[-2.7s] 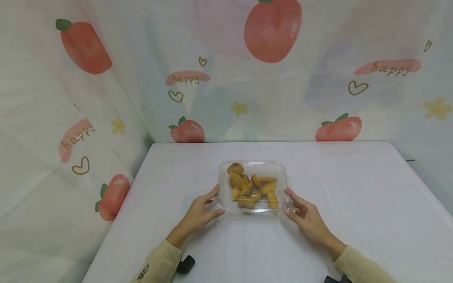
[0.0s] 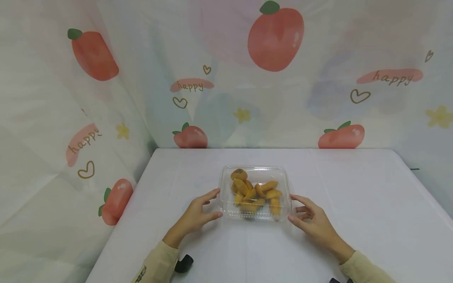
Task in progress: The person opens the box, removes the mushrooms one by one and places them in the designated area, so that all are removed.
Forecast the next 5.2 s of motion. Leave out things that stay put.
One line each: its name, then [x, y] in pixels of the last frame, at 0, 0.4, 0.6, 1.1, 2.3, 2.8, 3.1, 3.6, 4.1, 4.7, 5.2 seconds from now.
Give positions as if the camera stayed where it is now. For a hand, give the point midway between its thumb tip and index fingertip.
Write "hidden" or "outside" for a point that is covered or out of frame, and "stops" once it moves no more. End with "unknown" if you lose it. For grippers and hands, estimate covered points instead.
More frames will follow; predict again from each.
left hand: [230, 200] [229, 200] [229, 198] [228, 193] [226, 172] [225, 166] [227, 165] [228, 165] [230, 164] [232, 167] [233, 167]
right hand: [296, 205] [297, 205] [298, 203] [300, 195] [302, 173] [300, 167] [299, 166] [295, 166] [297, 166] [295, 168] [294, 169]

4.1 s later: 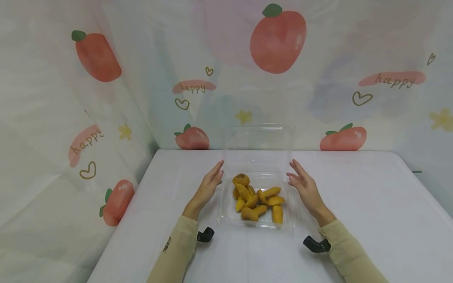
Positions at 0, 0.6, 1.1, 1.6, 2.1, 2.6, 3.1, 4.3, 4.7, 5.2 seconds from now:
left hand: [231, 166] [233, 168] [234, 169] [234, 170] [234, 171] [232, 176] [233, 186] stops
right hand: [298, 168] [297, 170] [295, 171] [295, 171] [295, 172] [299, 172] [301, 171] [275, 194] [275, 199] [275, 199]

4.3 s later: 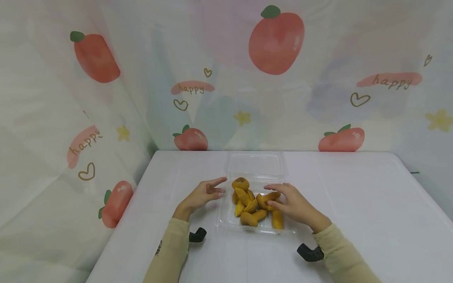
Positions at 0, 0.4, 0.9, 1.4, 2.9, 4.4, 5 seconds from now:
yellow mushroom with slim stem: [268, 198] [268, 199] [268, 200] [269, 198] [277, 184] [301, 172] [306, 180]
right hand: [274, 195] [273, 200] [274, 199] [273, 198] [280, 179] [308, 167] [313, 174]

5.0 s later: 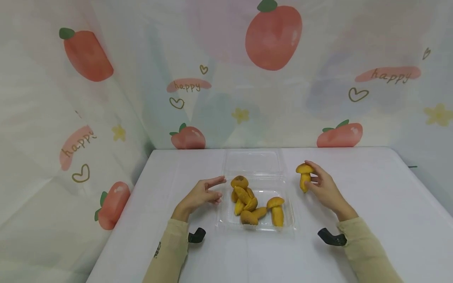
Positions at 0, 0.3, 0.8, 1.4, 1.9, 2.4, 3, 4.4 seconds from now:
yellow mushroom with slim stem: [305, 177] [305, 183] [304, 184] [307, 184] stops
right hand: [312, 171] [311, 177] [310, 178] [312, 177] [315, 175] [312, 172] [300, 177] [281, 196]

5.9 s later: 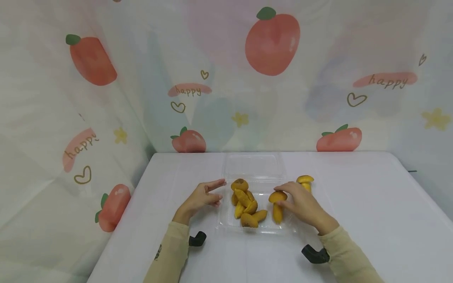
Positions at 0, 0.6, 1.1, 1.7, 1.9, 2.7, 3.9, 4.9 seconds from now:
yellow mushroom with thick stem: [277, 206] [280, 191] [288, 188] [296, 184] [300, 182] [316, 178] [325, 188] [323, 189]
right hand: [283, 196] [287, 184] [294, 178] [302, 175] [306, 173] [323, 167] [330, 176] [330, 180]

